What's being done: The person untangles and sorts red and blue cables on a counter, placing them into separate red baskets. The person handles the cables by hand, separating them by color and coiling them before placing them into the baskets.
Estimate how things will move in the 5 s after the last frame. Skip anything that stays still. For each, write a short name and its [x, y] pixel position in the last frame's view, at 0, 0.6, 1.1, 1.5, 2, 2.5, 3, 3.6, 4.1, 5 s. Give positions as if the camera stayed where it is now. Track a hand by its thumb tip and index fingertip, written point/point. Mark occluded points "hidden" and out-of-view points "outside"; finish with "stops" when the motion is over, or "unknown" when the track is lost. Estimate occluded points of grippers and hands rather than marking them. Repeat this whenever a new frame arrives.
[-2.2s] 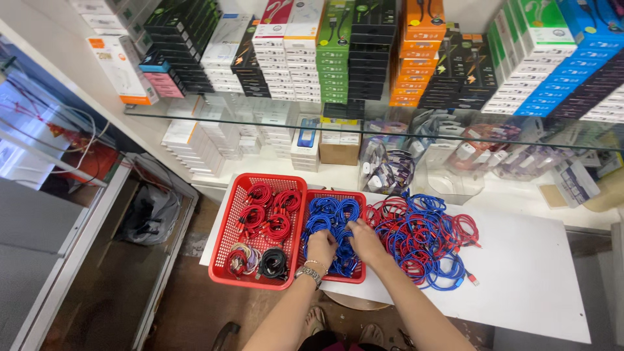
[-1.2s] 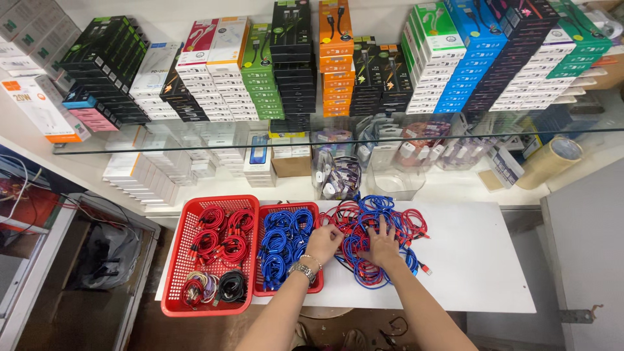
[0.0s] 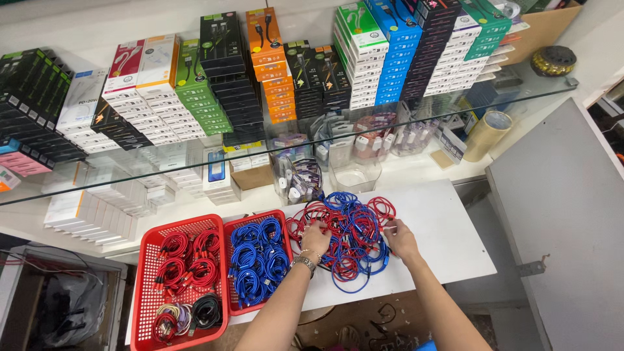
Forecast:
blue braided charging cable: hidden [354, 210] [355, 181] [345, 200] [338, 199] [314, 210] [322, 204] [327, 216] [290, 232] [303, 211]
left hand: [328, 232]/[322, 226] [331, 220]/[334, 226] [326, 202]/[325, 195] [330, 203]/[333, 208] [344, 233]/[348, 221] [315, 209]/[325, 213] [319, 216]/[325, 213] [334, 214]/[333, 225] [271, 193]/[275, 199] [313, 210]/[322, 201]
right hand: [383, 231]/[388, 224] [367, 212]/[366, 215] [395, 188]/[385, 196] [366, 206]/[360, 216] [356, 197]/[349, 202] [331, 230]/[332, 228] [336, 217]/[331, 206] [327, 233]/[327, 230] [363, 240]/[358, 230] [335, 239]/[336, 235]

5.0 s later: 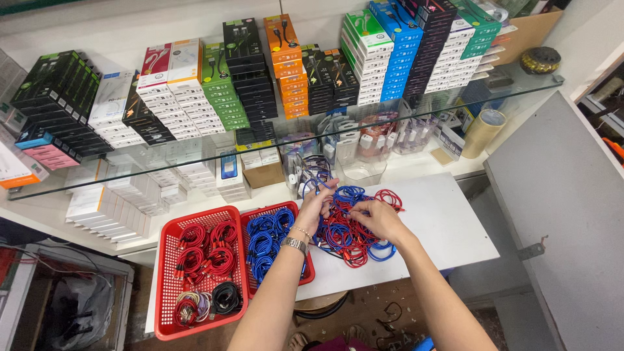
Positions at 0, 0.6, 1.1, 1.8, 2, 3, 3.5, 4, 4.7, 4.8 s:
blue braided charging cable: [322, 191] [309, 195] [330, 200] [336, 181] [319, 175] [331, 186] [316, 194] [337, 191] [311, 182] [316, 191]
left hand: [332, 190]/[338, 183] [297, 178]/[304, 179] [300, 182]/[309, 189] [315, 190]/[320, 205] [300, 180]/[312, 182] [315, 167]/[325, 169] [325, 198]/[319, 199] [324, 179]/[329, 187] [319, 178]/[320, 176] [328, 192]/[325, 196]
right hand: [353, 215]/[352, 213] [400, 209]/[401, 204] [383, 210]/[380, 218] [361, 175]/[355, 181] [362, 187]/[359, 189] [340, 209]/[332, 211] [372, 187]/[363, 178] [361, 196]/[355, 205] [327, 232]/[320, 237] [338, 218]/[333, 223]

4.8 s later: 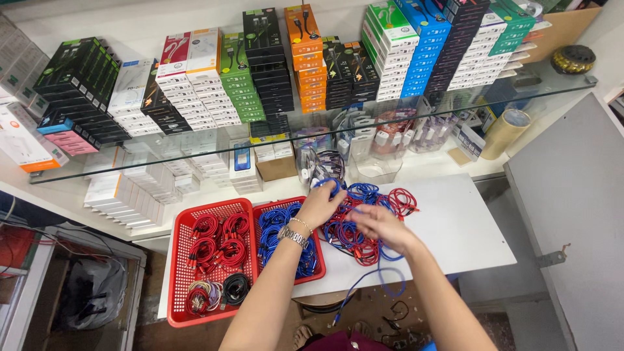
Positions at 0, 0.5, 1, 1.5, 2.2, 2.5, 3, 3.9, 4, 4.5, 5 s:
blue braided charging cable: [331, 187] [341, 191] [326, 176] [316, 172] [344, 188] [333, 194] [352, 209] [345, 220] [345, 220] [340, 193] [346, 211]
left hand: [343, 189]/[340, 193] [328, 174]/[332, 184] [307, 158]/[312, 157] [295, 158]/[299, 156] [335, 170]/[344, 171] [329, 171]/[345, 182] [355, 200]/[364, 213] [354, 207]/[354, 223] [356, 205]/[356, 222] [345, 184]/[346, 187] [351, 196]/[355, 207]
right hand: [352, 216]/[347, 221] [380, 208]/[370, 217] [369, 221]/[366, 225] [378, 249]/[376, 259] [343, 216]/[334, 212] [340, 221]/[331, 225] [389, 197]/[383, 201] [364, 209]/[363, 208] [374, 203]/[371, 203] [344, 229]/[339, 220] [360, 212]/[358, 208]

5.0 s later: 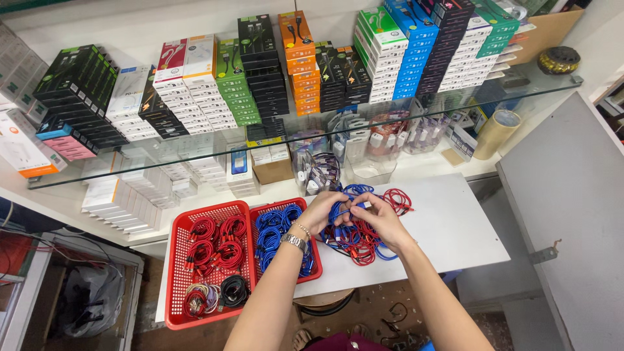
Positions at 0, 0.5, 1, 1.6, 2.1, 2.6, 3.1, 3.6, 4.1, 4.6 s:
blue braided charging cable: [341, 209] [352, 197] [352, 197] [327, 201] [272, 211] [271, 222] [286, 216] [268, 221] stops
red braided charging cable: hidden hidden hidden hidden hidden hidden hidden [360, 216] [375, 199] [399, 193]
left hand: [346, 194]/[350, 205] [346, 202]/[346, 188] [344, 203]/[350, 193] [326, 204]/[325, 193] [259, 211]/[256, 203] [255, 226]/[256, 218] [280, 210]/[276, 203] [334, 214]/[334, 211] [373, 229]/[363, 211] [361, 202]/[367, 213]
right hand: [355, 210]/[353, 205] [361, 206]/[362, 198] [353, 200]/[356, 182] [338, 202]/[335, 197] [279, 205]/[280, 199] [273, 214]/[275, 209] [285, 212]/[287, 205] [362, 233]/[358, 229] [382, 188]/[379, 179] [415, 175]/[414, 164]

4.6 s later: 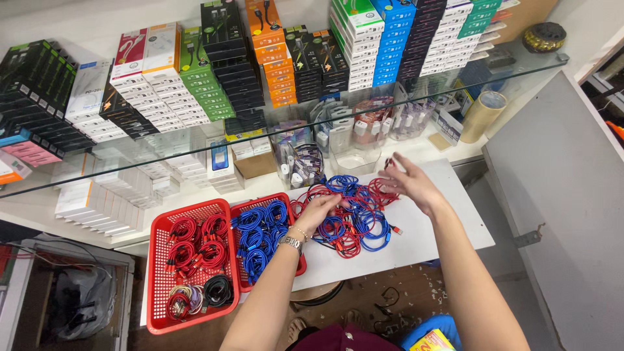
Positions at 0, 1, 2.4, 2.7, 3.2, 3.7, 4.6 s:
red braided charging cable: [378, 185] [359, 186] [336, 194] [344, 199] [327, 192] [333, 176] [337, 170]
left hand: [340, 197]/[347, 207] [356, 190]/[360, 188] [330, 195]/[333, 195] [340, 206]/[344, 216] [327, 203]/[326, 203] [322, 187]/[331, 189] [323, 188]/[320, 178]
right hand: [392, 167]/[392, 155] [370, 181]/[365, 166] [340, 190]/[341, 191] [347, 180]/[347, 183] [334, 195]/[339, 195] [347, 174]/[340, 176] [357, 169]/[349, 175]

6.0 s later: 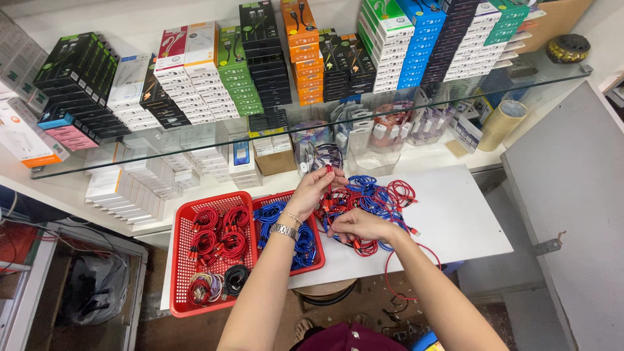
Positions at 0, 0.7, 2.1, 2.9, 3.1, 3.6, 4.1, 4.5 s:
red braided charging cable: [329, 191] [328, 182] [325, 181] [356, 198] [358, 199] [346, 191] [353, 180] [346, 197]
left hand: [332, 173]/[342, 175] [329, 168]/[338, 171] [323, 169]/[331, 167] [354, 193]/[360, 206] [357, 189]/[363, 202] [355, 188]/[360, 190] [344, 164]/[358, 166] [353, 196]/[346, 200]
right hand: [335, 226]/[332, 236] [346, 231]/[342, 238] [355, 241]/[347, 248] [378, 177]/[373, 184] [383, 182]/[378, 185] [356, 214]/[350, 219] [372, 198]/[361, 202] [365, 211]/[360, 218]

